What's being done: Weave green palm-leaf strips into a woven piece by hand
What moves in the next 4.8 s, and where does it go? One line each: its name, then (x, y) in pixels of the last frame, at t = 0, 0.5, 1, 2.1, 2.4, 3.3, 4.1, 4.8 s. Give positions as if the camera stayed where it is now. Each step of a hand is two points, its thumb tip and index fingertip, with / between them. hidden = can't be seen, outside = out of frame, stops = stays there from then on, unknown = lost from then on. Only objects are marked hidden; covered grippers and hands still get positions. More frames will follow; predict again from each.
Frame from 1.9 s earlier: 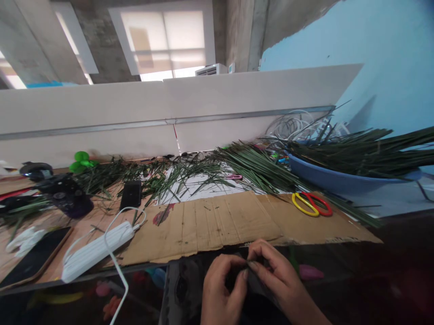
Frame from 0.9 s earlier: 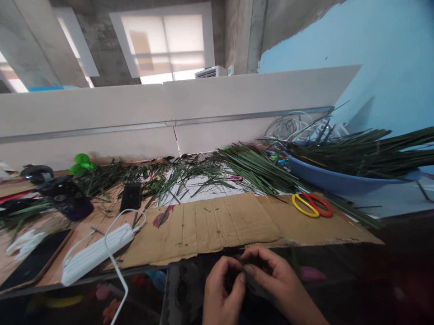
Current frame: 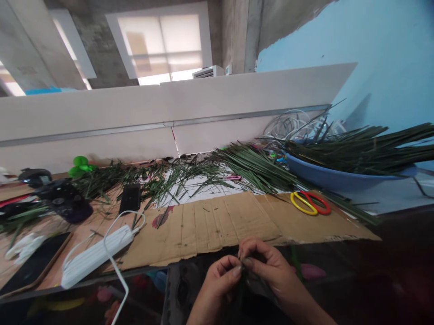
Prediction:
green palm-leaf weaving: (243, 270) (243, 273) (232, 271) (233, 269) (233, 268) (236, 268) (236, 269) (243, 280)
left hand: (241, 267)/(240, 271) (240, 266)/(237, 270) (225, 250)/(224, 248) (221, 250)/(221, 253) (220, 249)/(220, 248) (227, 258)/(218, 242) (223, 258)/(215, 242) (241, 276)/(232, 267)
right hand: (245, 259)/(245, 264) (241, 257)/(239, 255) (240, 288)/(243, 291) (244, 292)/(250, 299) (242, 289)/(246, 292) (248, 282)/(256, 296) (251, 288)/(255, 298) (243, 262)/(243, 272)

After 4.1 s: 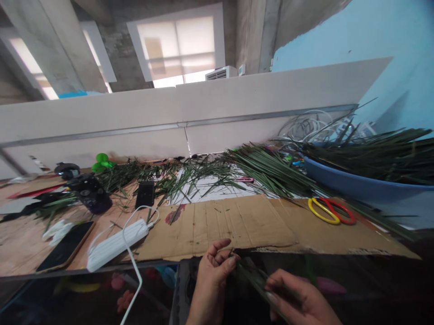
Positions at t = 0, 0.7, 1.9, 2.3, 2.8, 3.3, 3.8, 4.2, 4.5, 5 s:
green palm-leaf weaving: (249, 270) (257, 282) (256, 277) (250, 266) (251, 266) (235, 246) (239, 247) (244, 252) stops
left hand: (237, 258)/(228, 241) (255, 278)/(245, 268) (254, 273)/(246, 269) (243, 257)/(235, 252) (243, 261)/(243, 257) (231, 246)/(228, 243) (237, 251)/(233, 246) (245, 261)/(242, 255) (244, 256)/(244, 255) (236, 252)/(227, 245)
right hand: (265, 291)/(268, 302) (257, 264)/(257, 274) (254, 257)/(257, 266) (255, 263)/(255, 268) (256, 264)/(257, 271) (291, 237)/(279, 235) (247, 253)/(243, 251) (251, 253)/(250, 257) (251, 251)/(246, 252) (251, 249)/(249, 251)

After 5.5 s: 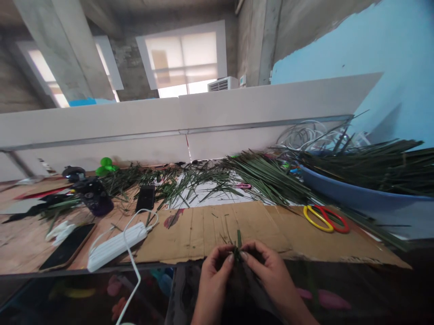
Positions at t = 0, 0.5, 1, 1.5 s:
left hand: (237, 256)/(235, 249) (236, 262)/(238, 252) (234, 261)/(239, 257) (235, 261)/(239, 257)

